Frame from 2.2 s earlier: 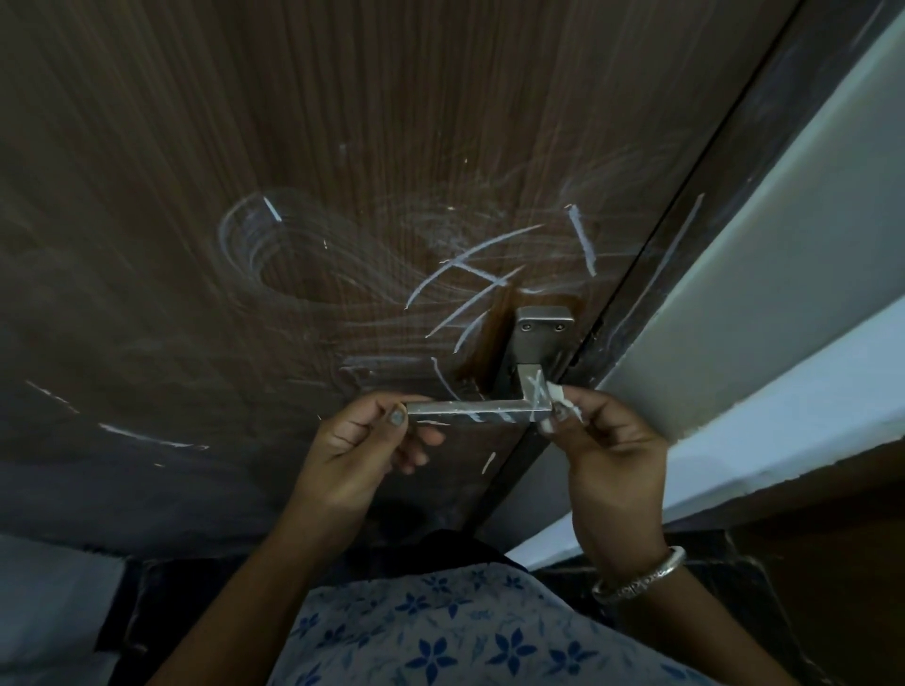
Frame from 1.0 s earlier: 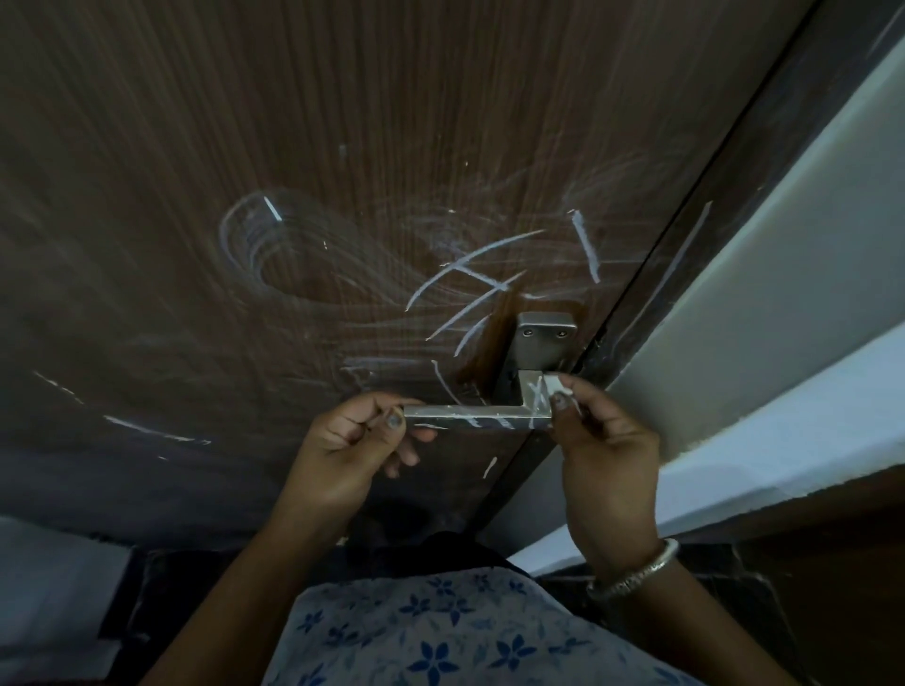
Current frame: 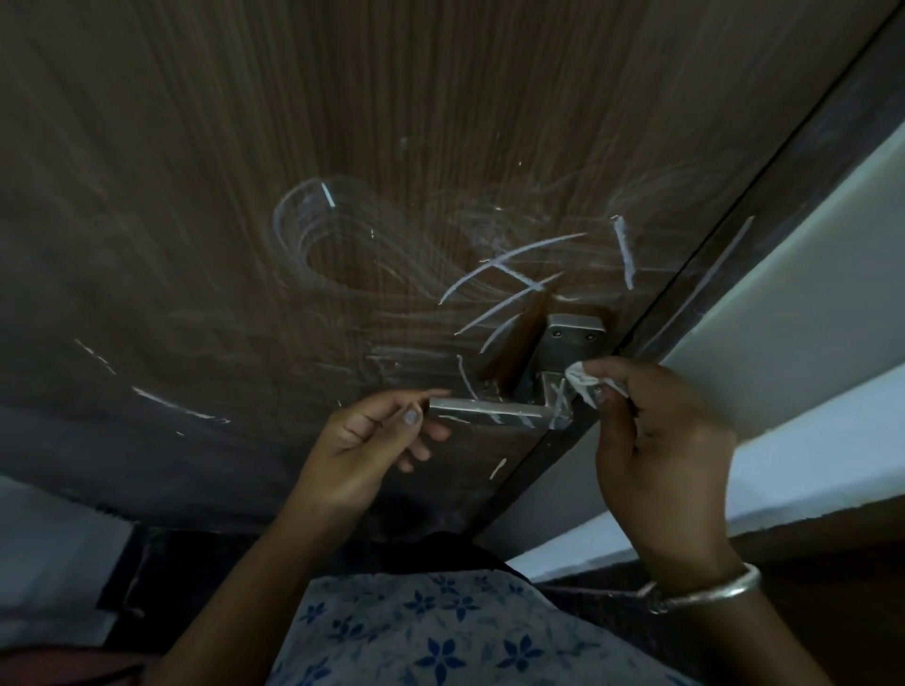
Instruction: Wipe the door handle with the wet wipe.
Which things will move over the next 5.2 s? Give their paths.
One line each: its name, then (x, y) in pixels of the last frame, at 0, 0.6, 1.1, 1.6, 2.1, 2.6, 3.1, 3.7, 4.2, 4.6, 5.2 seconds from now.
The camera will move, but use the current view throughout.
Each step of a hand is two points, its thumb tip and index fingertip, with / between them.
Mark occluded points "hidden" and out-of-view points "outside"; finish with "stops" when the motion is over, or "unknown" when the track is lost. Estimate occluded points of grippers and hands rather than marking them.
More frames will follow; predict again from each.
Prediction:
white wet wipe: (585, 380) (579, 425) (494, 437) (463, 436) (414, 414) (429, 391) (464, 382) (534, 382) (546, 387) (530, 388) (610, 424)
left hand: (414, 410)/(449, 392) (424, 416)/(447, 390) (419, 410)/(446, 392) (422, 406)/(443, 388) (419, 432)/(411, 397) (426, 408)/(434, 374) (442, 374)/(477, 357) (527, 374)/(540, 372) (529, 369)/(547, 370) (518, 376)/(533, 372) (575, 442)/(591, 390)
right hand: (617, 389)/(588, 360) (575, 429)/(570, 408) (491, 445)/(483, 418) (460, 444)/(449, 415) (417, 440)/(406, 417) (461, 469)/(448, 455) (516, 514)/(497, 510) (558, 562)/(557, 563) (552, 539)/(550, 534) (523, 521)/(517, 518) (591, 431)/(596, 413)

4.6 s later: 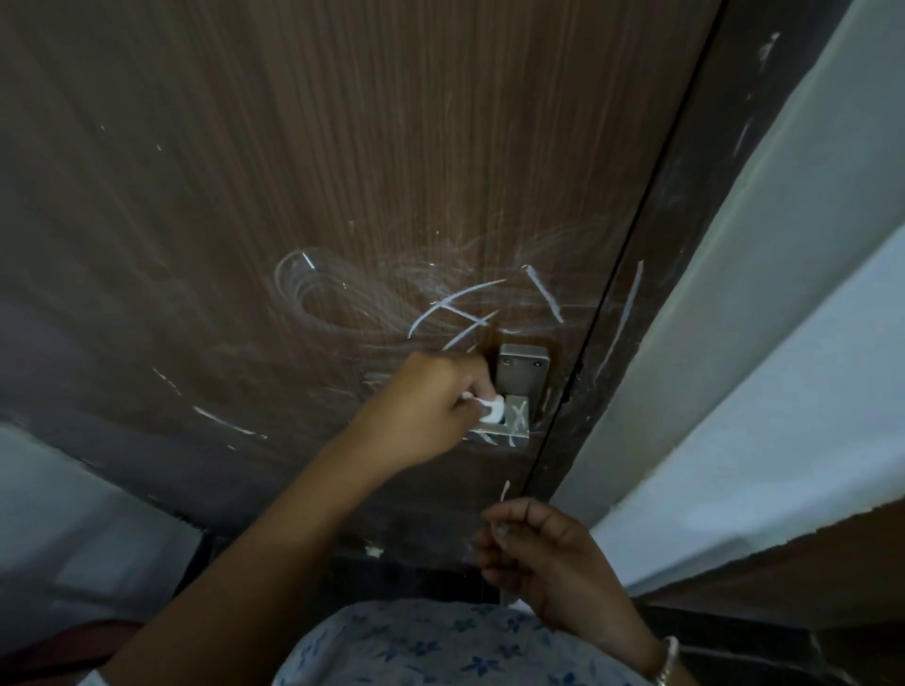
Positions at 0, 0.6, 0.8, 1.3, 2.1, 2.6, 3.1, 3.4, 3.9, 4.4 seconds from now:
white wet wipe: (489, 409) (532, 439) (539, 419) (504, 413) (514, 424) (520, 431) (526, 432) (520, 443) (493, 443) (468, 438)
left hand: (478, 398)/(492, 395) (502, 453)/(513, 408) (416, 399)/(421, 377) (399, 421)/(402, 404) (397, 417)/(410, 412) (399, 411)/(409, 407) (398, 417)/(408, 407) (390, 427)/(404, 408) (378, 433)/(407, 406) (371, 438)/(392, 406)
right hand: (486, 529)/(478, 526) (520, 445)/(520, 429) (548, 434)/(544, 391) (530, 427)/(507, 400) (527, 432)/(502, 402) (549, 443)/(513, 429) (562, 447)/(525, 419) (555, 461)/(514, 431) (520, 458)/(493, 437) (495, 465)/(477, 439)

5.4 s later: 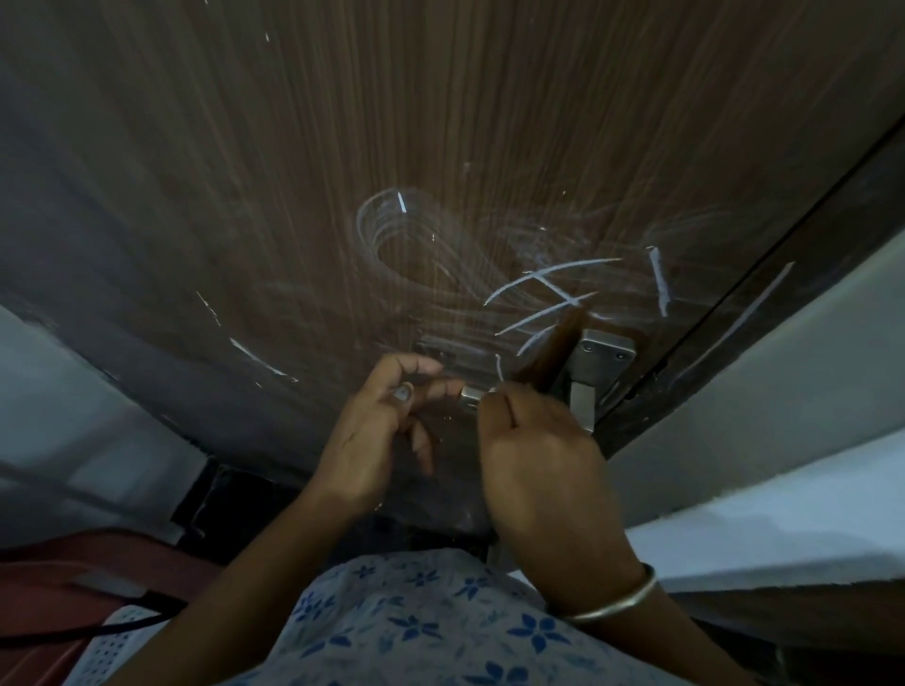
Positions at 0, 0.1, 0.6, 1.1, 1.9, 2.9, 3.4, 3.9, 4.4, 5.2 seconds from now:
white wet wipe: hidden hidden (464, 441) (539, 441) (516, 480) (468, 411) (479, 413) (489, 418) (506, 419) (554, 429)
left hand: (408, 384)/(440, 376) (406, 385)/(440, 376) (416, 380)/(461, 382) (423, 379)/(473, 375) (447, 435)/(469, 396) (431, 450)/(471, 395) (452, 453)/(471, 381) (457, 447)/(479, 376) (464, 436)/(485, 374) (474, 434)/(496, 382)
right hand: (497, 425)/(493, 426) (465, 425)/(466, 424) (469, 451)/(472, 428) (535, 453)/(535, 424) (534, 470)/(542, 467) (475, 422)/(477, 407) (484, 419)/(485, 414) (492, 423)/(496, 421) (511, 426)/(512, 422) (559, 437)/(561, 438)

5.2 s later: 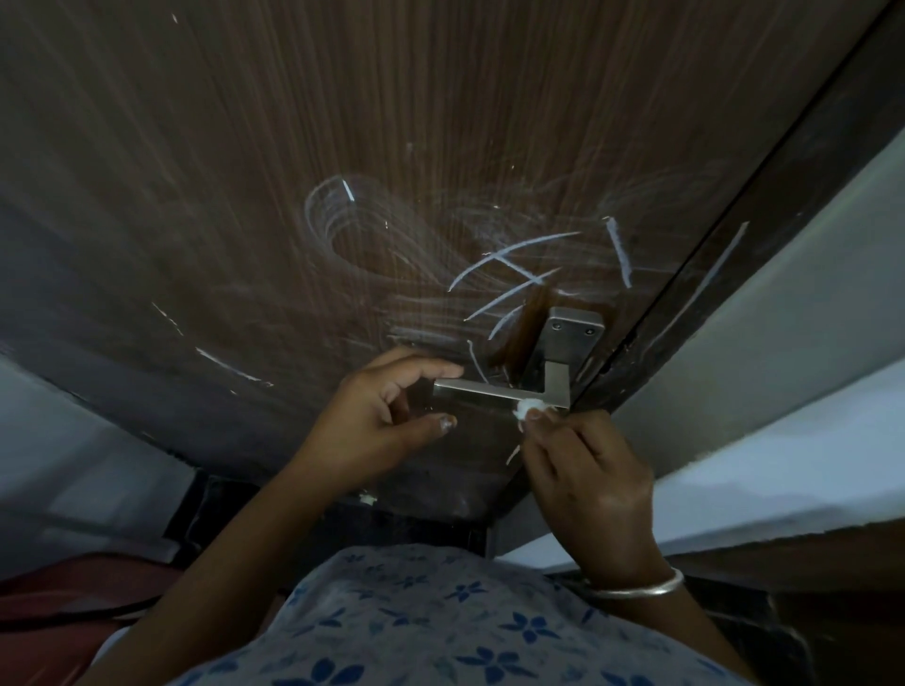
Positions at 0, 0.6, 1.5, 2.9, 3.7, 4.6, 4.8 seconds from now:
white wet wipe: (530, 410) (553, 417) (506, 385) (442, 360) hidden (443, 383) (487, 389)
left hand: (450, 422)/(467, 369) (453, 414)/(468, 369) (441, 393)/(447, 368) (434, 393)/(436, 385) (431, 390)/(427, 373) (433, 392)/(426, 363) (432, 392)/(424, 363)
right hand: (535, 417)/(537, 418) (560, 419)/(559, 425) (529, 406)/(513, 376) (419, 361)/(435, 367) (414, 369)/(436, 372) (448, 388)/(443, 366) (454, 392)/(479, 360)

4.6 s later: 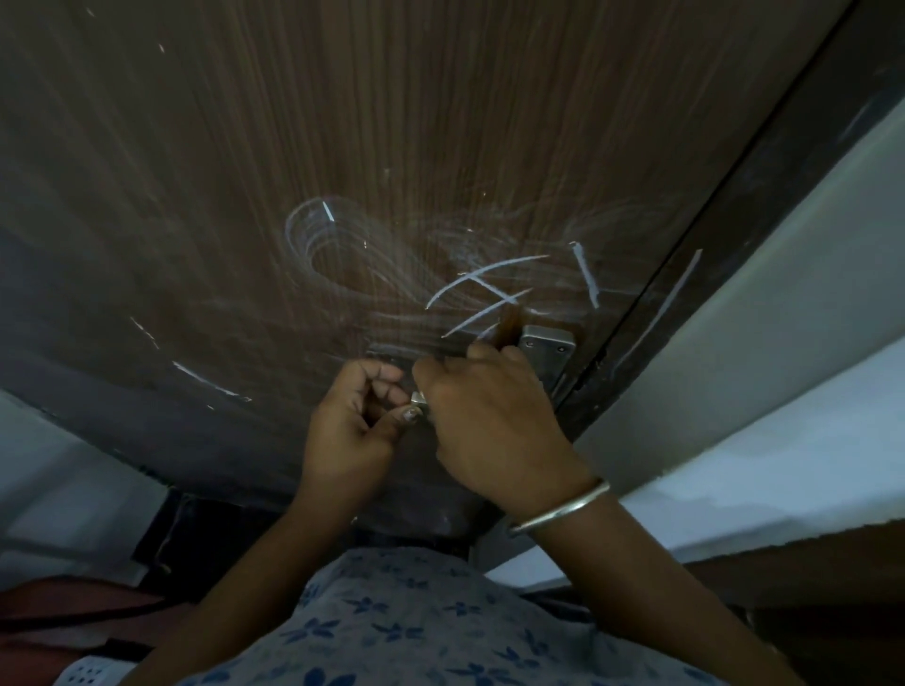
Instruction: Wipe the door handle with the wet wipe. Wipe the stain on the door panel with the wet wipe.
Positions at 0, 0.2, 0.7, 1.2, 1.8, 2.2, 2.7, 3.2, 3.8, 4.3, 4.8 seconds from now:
white wet wipe: (420, 399) (463, 404) (469, 402) (474, 397) (481, 390) (433, 382) (429, 388) (374, 278) (297, 183) (367, 155) (474, 132)
left hand: (410, 408)/(403, 378) (410, 407)/(401, 379) (415, 407)/(408, 378) (404, 410)/(400, 388) (413, 406)/(413, 403) (412, 409)/(414, 403) (410, 410)/(412, 407) (364, 338)/(336, 279) (345, 314)/(260, 204) (350, 297)/(277, 183) (395, 288)/(341, 165)
right hand: (424, 404)/(420, 382) (430, 408)/(456, 376) (468, 408)/(457, 392) (496, 394)/(474, 387) (465, 394)/(481, 415) (416, 387)/(410, 392) (428, 402)/(414, 383) (384, 310)/(372, 279) (323, 278)/(287, 189) (359, 263)/(358, 150) (416, 247)/(470, 123)

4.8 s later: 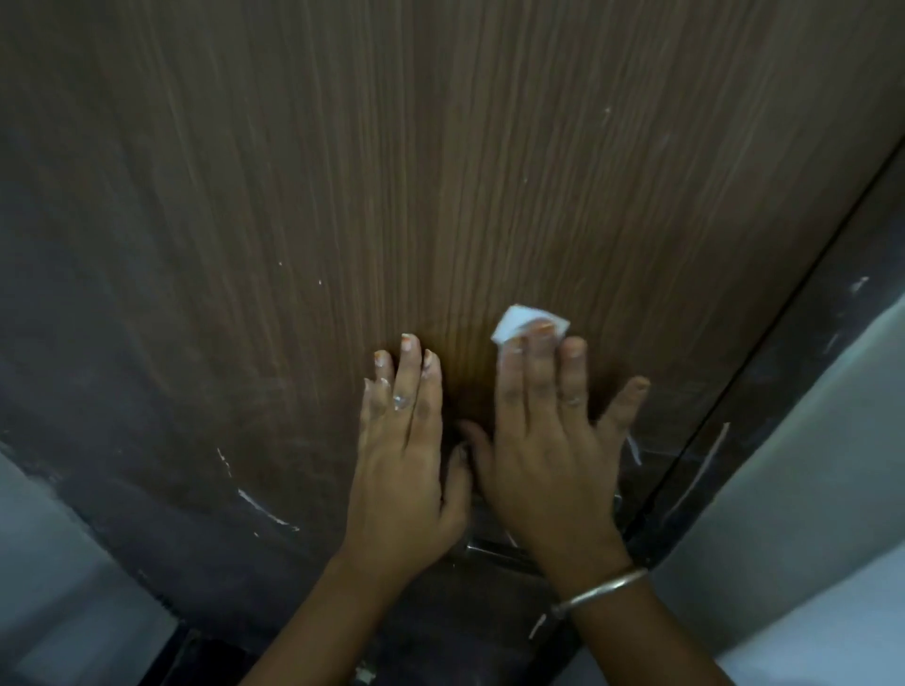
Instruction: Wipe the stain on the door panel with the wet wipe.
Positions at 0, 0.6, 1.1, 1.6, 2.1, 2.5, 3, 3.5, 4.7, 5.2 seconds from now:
white wet wipe: (529, 327) (667, 344) (754, 382) (727, 424) (697, 476) (660, 508) (636, 545) (632, 539) (586, 555) hidden
left hand: (460, 444)/(427, 351) (479, 448)/(475, 351) (522, 446)/(520, 361) (520, 454)/(518, 365) (521, 474)/(521, 384) (517, 497)/(511, 404) (520, 532)/(519, 443) (521, 585)/(526, 507) (513, 608)/(525, 540) (488, 613)/(496, 539)
right hand: (477, 406)/(528, 327) (557, 408)/(671, 344) (589, 424)/(759, 381) (575, 464)/(724, 426) (574, 512)/(704, 469) (571, 572)/(657, 499) (560, 588)/(639, 536) (549, 592)/(630, 535) (540, 642)/(577, 561) (491, 629)/(517, 564)

